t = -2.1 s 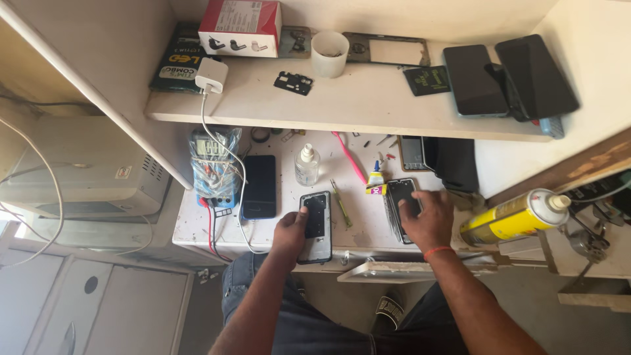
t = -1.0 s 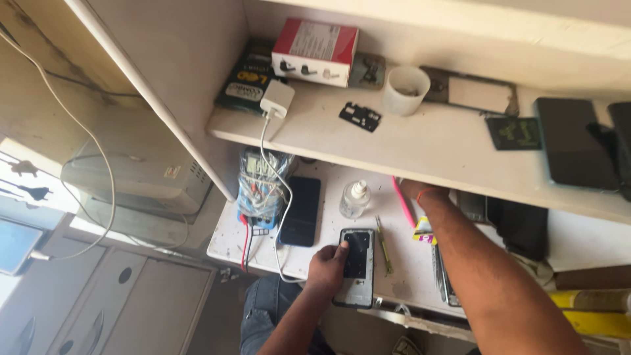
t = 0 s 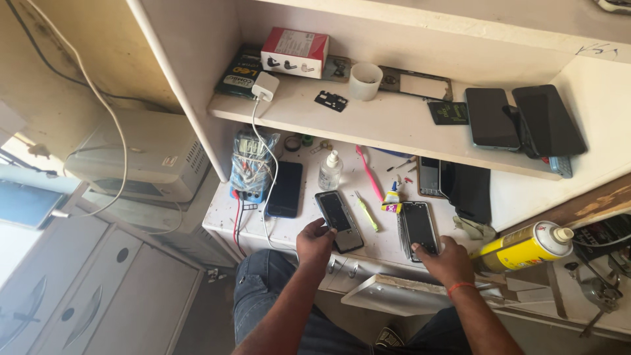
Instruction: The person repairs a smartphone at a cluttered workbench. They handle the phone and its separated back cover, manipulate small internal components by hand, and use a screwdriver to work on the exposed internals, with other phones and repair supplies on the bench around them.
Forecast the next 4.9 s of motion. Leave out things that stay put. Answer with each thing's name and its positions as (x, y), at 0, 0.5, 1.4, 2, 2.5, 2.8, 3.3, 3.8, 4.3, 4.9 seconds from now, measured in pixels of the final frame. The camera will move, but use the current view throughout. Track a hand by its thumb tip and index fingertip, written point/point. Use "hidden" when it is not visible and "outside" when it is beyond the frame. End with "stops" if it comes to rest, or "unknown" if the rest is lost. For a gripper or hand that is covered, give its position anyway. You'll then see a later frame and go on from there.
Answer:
white-edged phone frame: (419, 230) (427, 238) (366, 241) (377, 246) (383, 247) (388, 246) (397, 251) (410, 255) stops
small SIM tray: hidden hidden hidden (425, 243) (422, 234) (428, 231) (425, 238) (430, 230) (432, 234) (436, 236)
left hand: (336, 227)/(326, 216) (340, 241)/(330, 236) (379, 229)/(373, 212) (394, 232)/(375, 207) (369, 210)/(393, 235) (380, 210)/(393, 221) (394, 216)/(400, 229) (410, 224)/(415, 227) (416, 227)/(406, 225) (419, 230)/(407, 223)
right hand: (412, 246)/(434, 248) (422, 245)/(431, 254) (409, 248)/(405, 254) (422, 245)/(421, 235) (432, 243)/(418, 223) (431, 237)/(424, 224) (433, 234)/(429, 234) (431, 232)/(428, 228) (435, 237)/(434, 232) (439, 234)/(434, 230)

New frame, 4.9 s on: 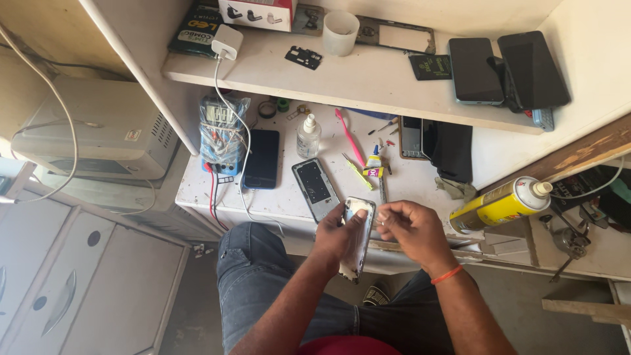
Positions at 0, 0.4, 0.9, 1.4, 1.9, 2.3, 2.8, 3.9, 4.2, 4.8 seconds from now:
white-edged phone frame: (357, 239) (356, 233) (364, 240) (361, 241) (351, 235) (348, 239) (362, 235) (417, 202) stops
black smartphone: (455, 152) (455, 152) (455, 152) (455, 152) (455, 152) (455, 152) (455, 152) (455, 152) (455, 152) (472, 146)
left hand: (363, 212)/(356, 202) (363, 206)/(356, 199) (367, 209)/(376, 202) (363, 208)/(374, 205) (339, 205)/(356, 212) (324, 211)/(352, 213) (351, 218)/(356, 221) (333, 222)/(321, 228) (332, 222)/(322, 229) (332, 218)/(328, 234)
right hand: (383, 215)/(379, 211) (382, 210)/(378, 208) (380, 212)/(378, 206) (373, 216)/(370, 208) (364, 229)/(366, 223) (352, 260)/(354, 253) (383, 252)/(375, 251) (425, 211)/(432, 206) (441, 173)/(438, 173) (468, 150)/(459, 156)

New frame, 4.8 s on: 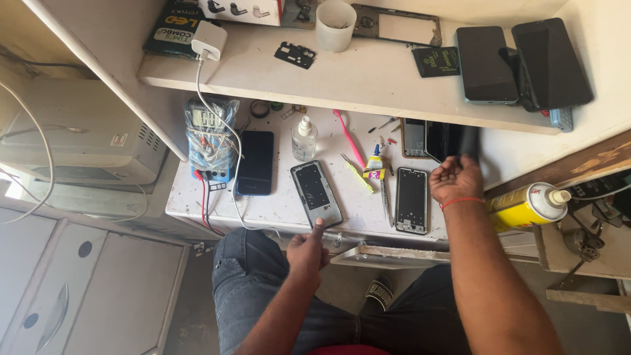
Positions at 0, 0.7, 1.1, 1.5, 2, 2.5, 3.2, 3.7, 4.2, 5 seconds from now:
black smartphone: (469, 144) (347, 222) (366, 217) (457, 146) (411, 73) stops
dark blue phone with loose back cover: hidden (465, 153) (465, 153) (465, 153) (465, 153) (465, 153) (460, 146) (460, 147) (457, 146) (447, 151)
left hand: (320, 221)/(316, 238) (355, 219)/(355, 206) (350, 213)/(357, 207) (337, 211)/(343, 210) (336, 217)/(341, 217) (341, 218)/(343, 215) (339, 217)/(343, 215) stops
right hand: (466, 147)/(456, 154) (382, 253)/(383, 241) (381, 238)/(383, 241) (473, 188)/(470, 191) (424, 108)/(412, 126) (455, 167)/(450, 168) (467, 162)/(460, 163) (465, 163)/(453, 176) (462, 159)/(449, 161) (456, 162)/(451, 160)

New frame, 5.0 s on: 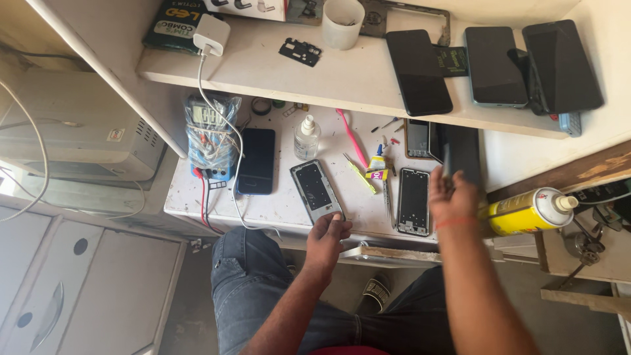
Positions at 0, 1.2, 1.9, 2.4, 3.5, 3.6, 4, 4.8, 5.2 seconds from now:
phone housing with grey and black inner plate: (317, 192) (317, 192) (317, 192) (317, 192) (317, 192) (317, 192) (317, 192) (387, 212) (387, 215)
dark blue phone with loose back cover: (454, 156) (336, 244) (336, 249) (335, 250) (325, 244) (326, 242) (300, 237) (307, 219) (312, 197)
left hand: (338, 217)/(342, 216) (294, 211)/(343, 206) (293, 211)/(341, 202) (292, 216)/(344, 213) (318, 217)/(336, 218) (318, 218)/(329, 219) (289, 221)/(293, 218) (306, 214)/(298, 203) (311, 193)/(305, 185)
right hand: (460, 165)/(455, 164) (347, 265)/(361, 236) (364, 260)/(362, 244) (341, 275)/(357, 248) (358, 258)/(349, 262) (356, 257)/(348, 259) (343, 229)/(351, 215) (401, 238)/(409, 238) (403, 239)/(410, 239)

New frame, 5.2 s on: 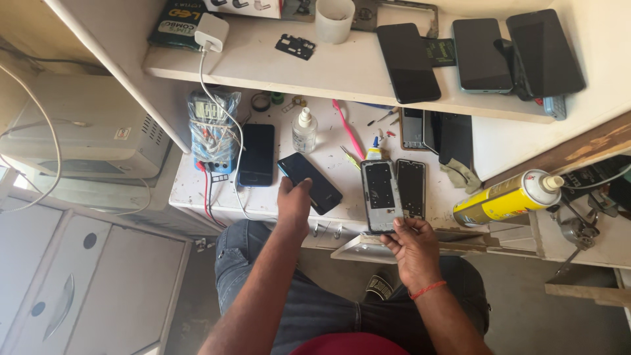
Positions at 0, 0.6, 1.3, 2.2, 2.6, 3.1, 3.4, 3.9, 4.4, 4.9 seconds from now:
phone housing with grey and black inner plate: (381, 196) (363, 214) (387, 227) (385, 234) (388, 241) (392, 251) (395, 256) (398, 256) (402, 251) (396, 253)
left hand: (309, 181)/(304, 174) (341, 207)/(332, 200) (380, 225)/(373, 216) (370, 206)/(356, 176) (374, 224)/(361, 182) (371, 227)/(360, 190) (374, 228)/(362, 190) (377, 238)/(364, 192) (380, 240)/(365, 192) (378, 235)/(358, 197)
right hand: (398, 222)/(405, 222) (379, 236)/(385, 235) (391, 232)/(383, 240) (389, 232)/(371, 242) (386, 237)/(368, 247) (384, 243)/(367, 253) (385, 244)/(367, 255) (386, 245)/(370, 256) stops

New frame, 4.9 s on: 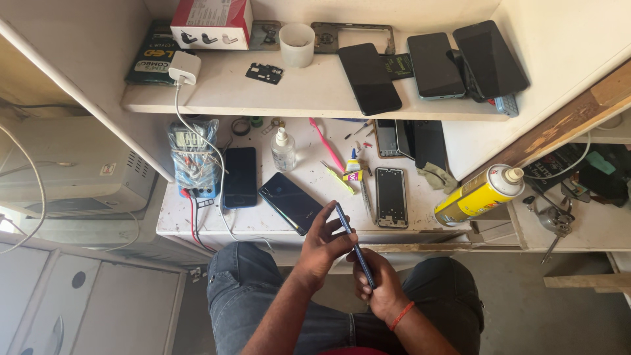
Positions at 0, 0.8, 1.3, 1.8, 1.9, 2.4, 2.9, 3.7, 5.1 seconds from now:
phone housing with grey and black inner plate: (355, 245) (354, 247) (354, 247) (349, 253) (349, 252) (334, 242) (335, 236) (333, 236) (339, 239)
white charging cable: (223, 173) (223, 173) (223, 173) (223, 173) (223, 173) (223, 173) (223, 173) (223, 173) (210, 173)
left hand: (353, 237)/(334, 203) (337, 214)/(339, 214) (340, 224)/(335, 205) (332, 226)/(330, 211) (330, 225)/(328, 211) (314, 218)/(306, 211) (308, 223)/(306, 212) (312, 220)/(306, 213) (208, 221)/(202, 213)
right hand: (367, 252)/(351, 263) (363, 254)/(348, 264) (363, 256)/(347, 265) (359, 261)/(343, 269) (359, 259)/(341, 268) (369, 249)/(342, 252) (367, 248)/(350, 249) stops

